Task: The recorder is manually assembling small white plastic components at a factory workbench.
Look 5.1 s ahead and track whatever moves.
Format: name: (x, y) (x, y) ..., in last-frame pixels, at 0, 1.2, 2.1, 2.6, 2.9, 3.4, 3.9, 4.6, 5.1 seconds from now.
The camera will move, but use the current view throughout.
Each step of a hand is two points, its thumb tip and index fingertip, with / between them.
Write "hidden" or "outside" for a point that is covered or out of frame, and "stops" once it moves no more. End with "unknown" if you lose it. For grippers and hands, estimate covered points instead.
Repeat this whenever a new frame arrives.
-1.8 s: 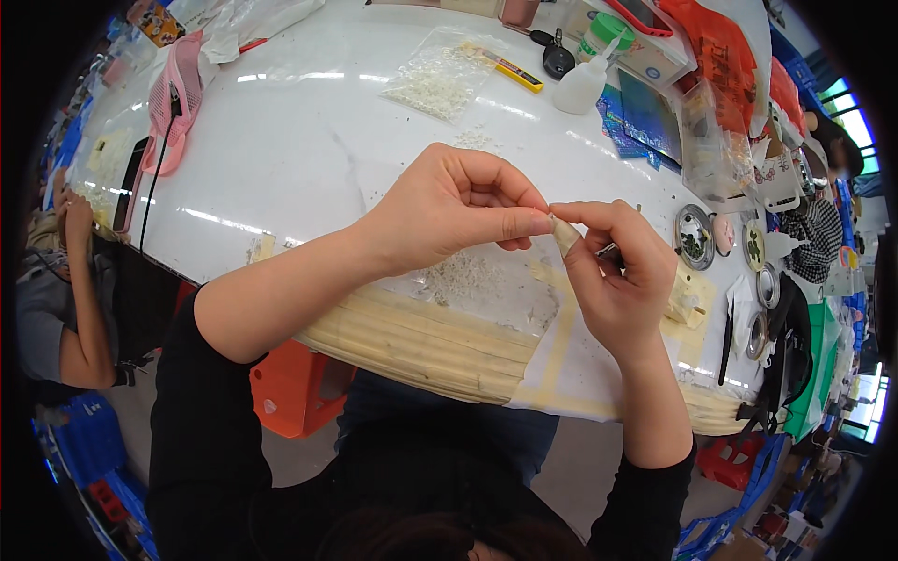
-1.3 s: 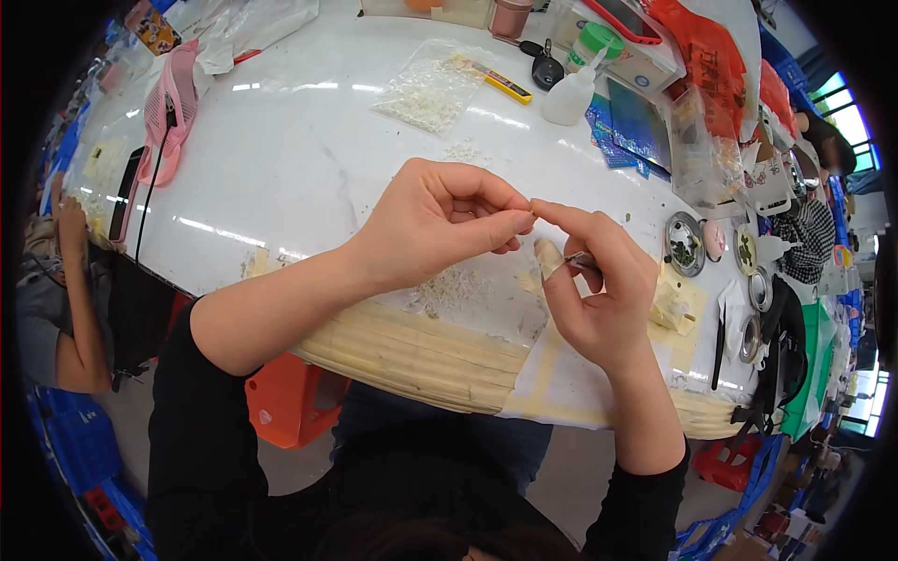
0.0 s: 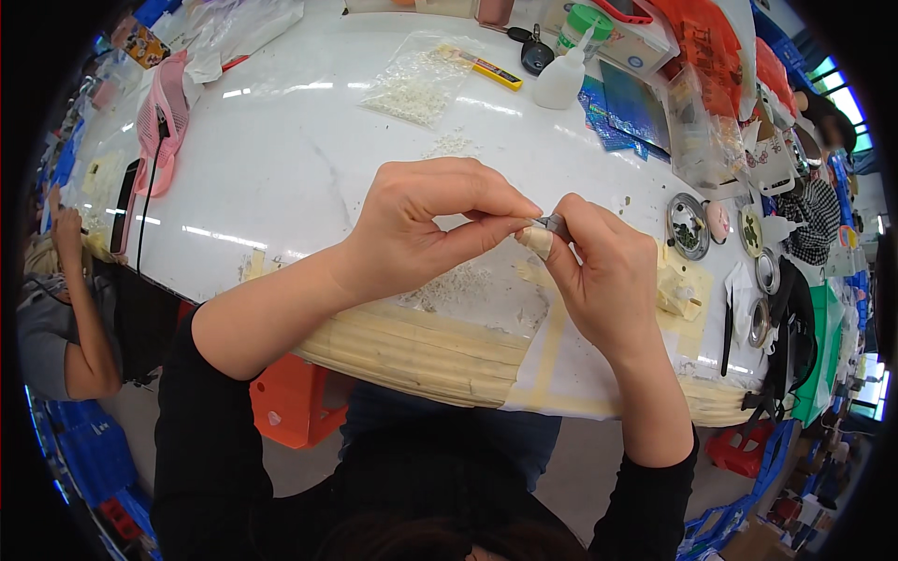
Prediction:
small metal craft knife: (556, 224) (555, 227) (574, 215) (577, 211) (576, 210) (580, 212) (597, 240) (599, 243) (584, 230)
tiny white plastic part: hidden hidden hidden hidden hidden (517, 216) (529, 205) stops
left hand: (504, 222)/(528, 210) (502, 225)/(529, 214) (459, 141)/(457, 137) (492, 273)/(488, 260) (490, 255)/(483, 245) (510, 229)/(499, 222) (522, 197)/(524, 219) (519, 201)/(523, 216) (513, 212)/(522, 209)
right hand: (536, 232)/(568, 238) (530, 234)/(570, 244) (531, 226)/(580, 239) (536, 217)/(580, 238) (534, 216)/(581, 235) (537, 219)/(575, 232) (549, 237)/(540, 208) stops

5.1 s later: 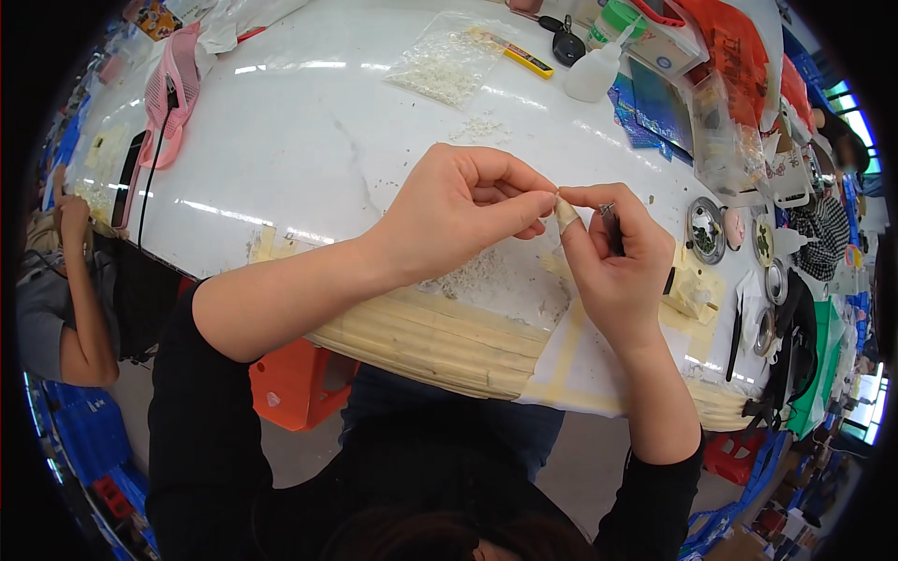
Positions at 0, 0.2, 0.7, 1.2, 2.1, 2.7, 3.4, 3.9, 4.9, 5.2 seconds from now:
small metal craft knife: (612, 226) (615, 231) (612, 217) (616, 215) (624, 234) (617, 233) (609, 232) (608, 228) (581, 219) (579, 220)
tiny white plastic part: (557, 195) (558, 196) (561, 186) (560, 189) (557, 200) (557, 202) (555, 209) stops
left hand: (544, 201)/(551, 199) (544, 202)/(550, 198) (546, 189)/(555, 187) (544, 179)/(555, 200) (544, 189)/(550, 216) (548, 192)/(545, 223) (551, 201)/(543, 228) (535, 222)/(549, 206) stops
right hand: (573, 221)/(569, 200) (574, 223)/(569, 200) (560, 227)/(577, 198) (570, 215)/(580, 197) (580, 228)/(571, 198) (578, 230)/(571, 205) (573, 233)/(570, 212) (567, 226)/(569, 222) (557, 234)/(589, 235) (561, 226)/(594, 238)

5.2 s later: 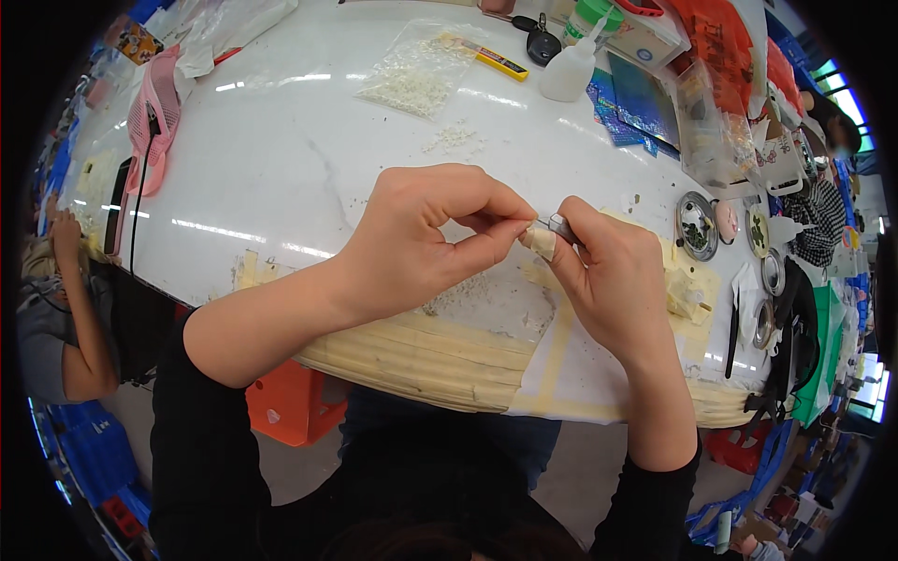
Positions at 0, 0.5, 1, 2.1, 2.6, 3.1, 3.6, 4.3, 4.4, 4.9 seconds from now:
small metal craft knife: (560, 226) (566, 222) (574, 255) (587, 243) (578, 244) (568, 224) (565, 224) (565, 226) (565, 226) (565, 237)
tiny white plastic part: (535, 222) (531, 213) (524, 185) (536, 216) (534, 218) (542, 220) (543, 221) (542, 221) (542, 222) (542, 231)
left hand: (506, 228)/(525, 216) (514, 224)/(524, 216) (507, 184)/(523, 189) (516, 229)/(529, 216) (509, 229)/(519, 219) (509, 228)/(530, 217) (507, 228)/(535, 216) (508, 223)/(534, 215) (508, 223)/(537, 216) (506, 225)/(536, 222)
right hand: (541, 234)/(576, 243) (542, 237)/(572, 241) (573, 249)/(535, 189) (558, 238)/(555, 220) (554, 241)/(553, 215) (522, 237)/(570, 241) (520, 235)/(568, 249) (523, 236)/(565, 249) (524, 236)/(564, 248) (544, 246)/(560, 244)

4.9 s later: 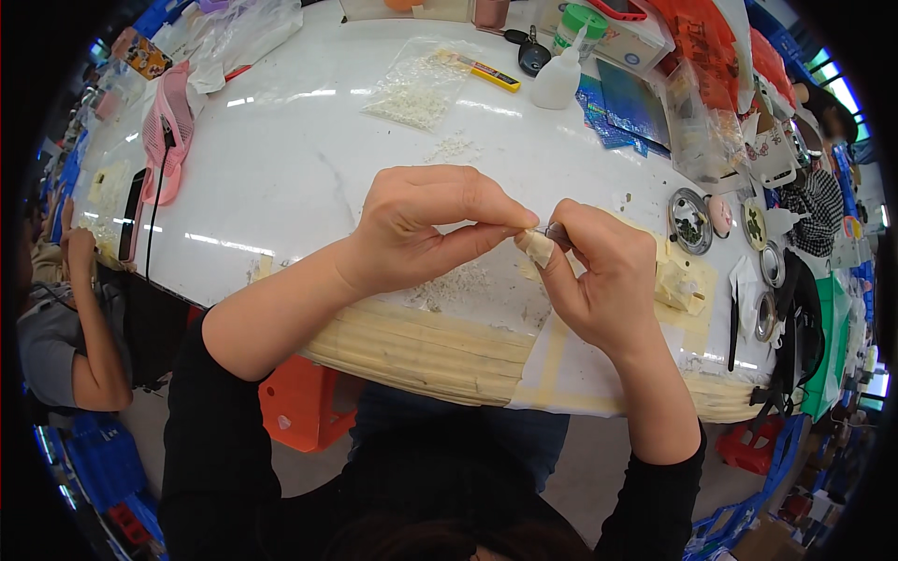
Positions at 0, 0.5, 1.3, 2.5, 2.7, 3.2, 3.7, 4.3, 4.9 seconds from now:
small metal craft knife: (557, 234) (558, 238) (561, 234) (571, 225) (577, 217) (579, 214) (582, 207) (589, 200) (596, 235)
tiny white plastic part: (533, 229) (533, 232) hidden (467, 155) hidden hidden hidden hidden hidden
tiny white plastic part: hidden hidden hidden hidden hidden hidden hidden (509, 199) (530, 213)
right hand: (537, 244)/(552, 241) (542, 247)/(555, 243) (526, 243)/(562, 237) (524, 236)/(578, 243) (529, 227)/(585, 241) (534, 223)/(585, 237) (538, 214)/(588, 232) (545, 205)/(592, 228) (554, 240)/(541, 202)

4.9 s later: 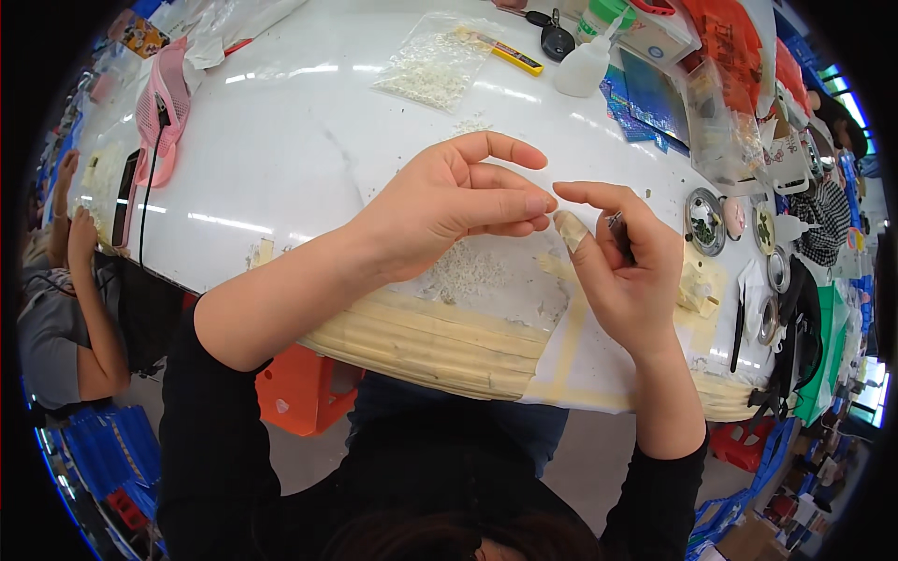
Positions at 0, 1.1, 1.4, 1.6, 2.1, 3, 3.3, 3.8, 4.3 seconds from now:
small metal craft knife: (620, 233) (613, 233) (613, 226) (595, 208) (610, 237) (635, 245) (625, 245) (610, 248) (599, 245)
tiny white plastic part: (554, 205) (555, 211) (555, 212) (550, 200) (546, 191) (558, 219) (561, 212) (551, 196) (540, 179)
left hand: (536, 194)/(540, 163) (535, 223)/(546, 201) (532, 223)/(543, 209) (533, 213)/(540, 206) (534, 202)/(537, 201) (546, 217)/(544, 229) (546, 217)/(552, 219) (536, 207)/(547, 200) (526, 193)/(535, 182)
right hand: (577, 234)/(567, 195) (568, 229)/(566, 216) (559, 233)/(571, 219) (558, 233)/(571, 206) (586, 237)/(556, 190) (588, 248)/(566, 218) (583, 243)/(572, 212) (585, 241)/(561, 187) (563, 249)/(558, 184)

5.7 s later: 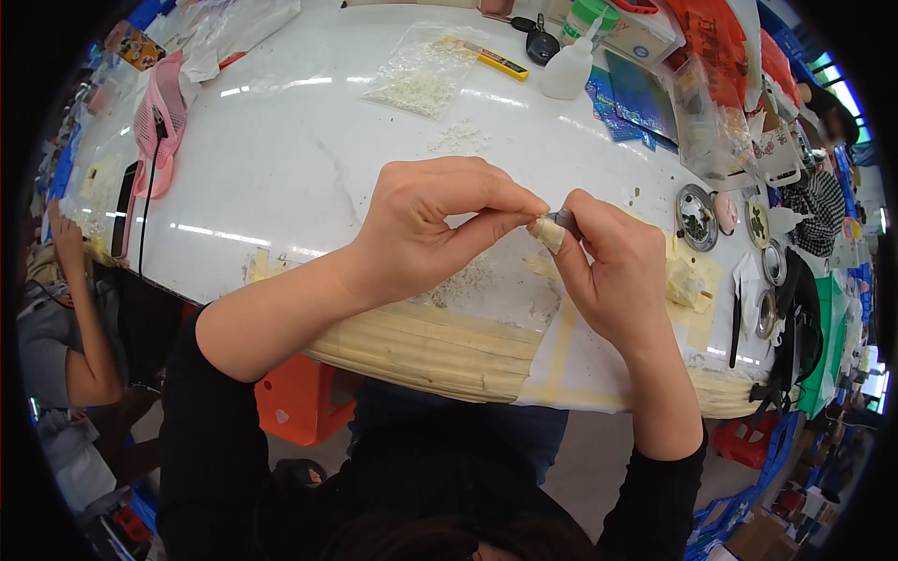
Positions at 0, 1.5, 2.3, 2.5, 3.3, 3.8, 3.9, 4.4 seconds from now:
small metal craft knife: (565, 220) (565, 220) (594, 233) (582, 237) (607, 233) (613, 232) (612, 234) (568, 211)
tiny white plastic part: (543, 215) (544, 217) (526, 183) (530, 192) (542, 208) (542, 204) stops
left hand: (513, 213)/(538, 204) (516, 216)/(540, 207) (515, 188)/(522, 194) (521, 198)/(526, 203) (532, 208)/(539, 219) (526, 215)/(533, 210) (524, 215)/(529, 209) (518, 205)/(524, 198)
right hand: (544, 232)/(570, 231) (541, 231)/(571, 234) (575, 230)/(551, 184) (582, 236)/(542, 182) (552, 230)/(548, 208) (554, 224)/(556, 207) (553, 226)/(556, 209) (541, 229)/(574, 221)

